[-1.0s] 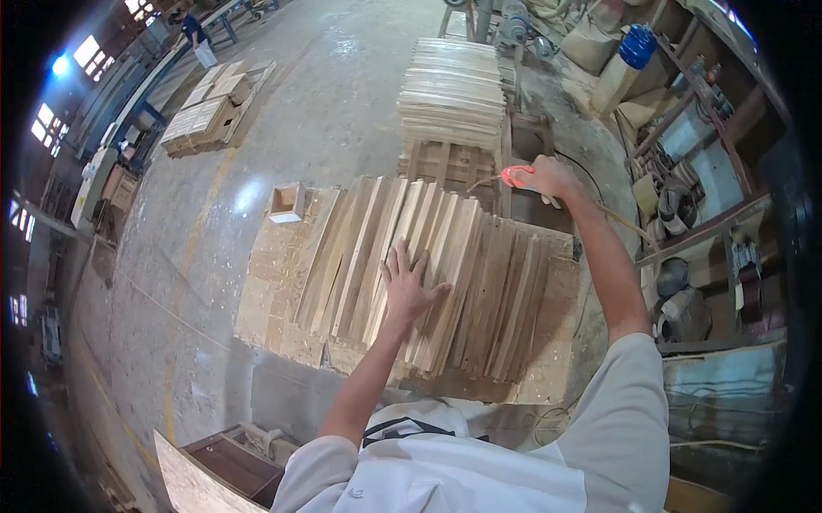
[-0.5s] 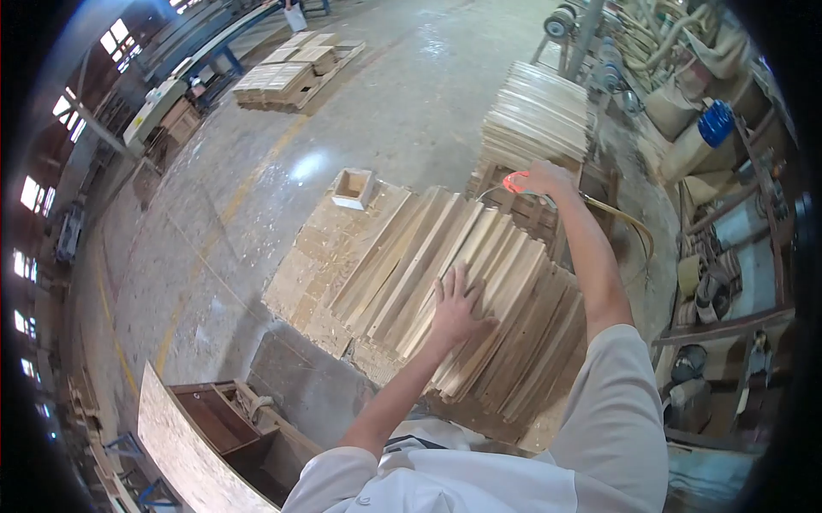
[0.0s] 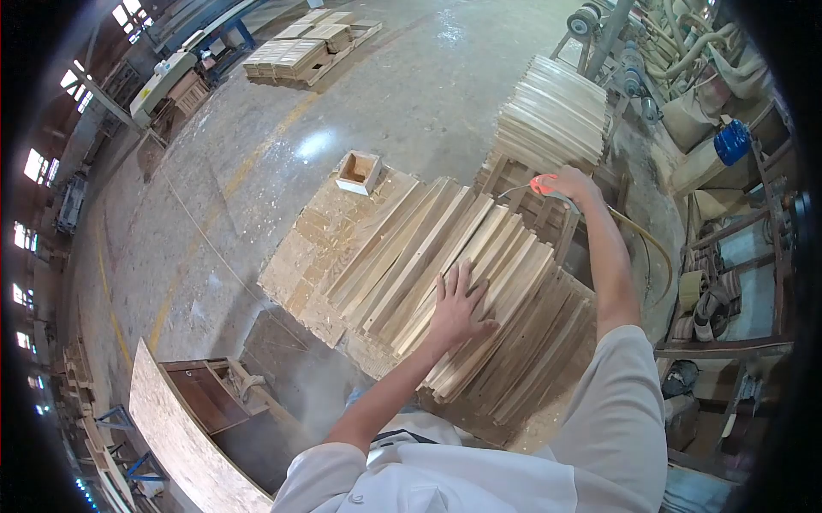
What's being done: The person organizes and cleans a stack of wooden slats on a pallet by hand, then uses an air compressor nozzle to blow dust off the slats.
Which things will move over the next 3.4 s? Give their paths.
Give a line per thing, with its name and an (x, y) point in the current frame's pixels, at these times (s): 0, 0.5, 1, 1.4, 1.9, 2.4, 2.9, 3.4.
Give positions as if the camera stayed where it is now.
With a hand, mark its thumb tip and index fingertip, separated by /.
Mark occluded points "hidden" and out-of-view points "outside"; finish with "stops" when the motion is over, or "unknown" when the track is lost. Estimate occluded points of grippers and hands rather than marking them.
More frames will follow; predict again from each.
orange air blow gun with hose: (542, 185) (577, 226) (624, 274) (556, 200) (567, 180) (591, 213) (532, 214) (530, 384)
right hand: (540, 181)/(560, 190) (577, 223)/(591, 232) (619, 273)/(628, 274) (559, 198)/(575, 210) (560, 176)/(570, 191) (592, 205)/(604, 216) (532, 214)/(557, 231) (517, 390)/(544, 399)

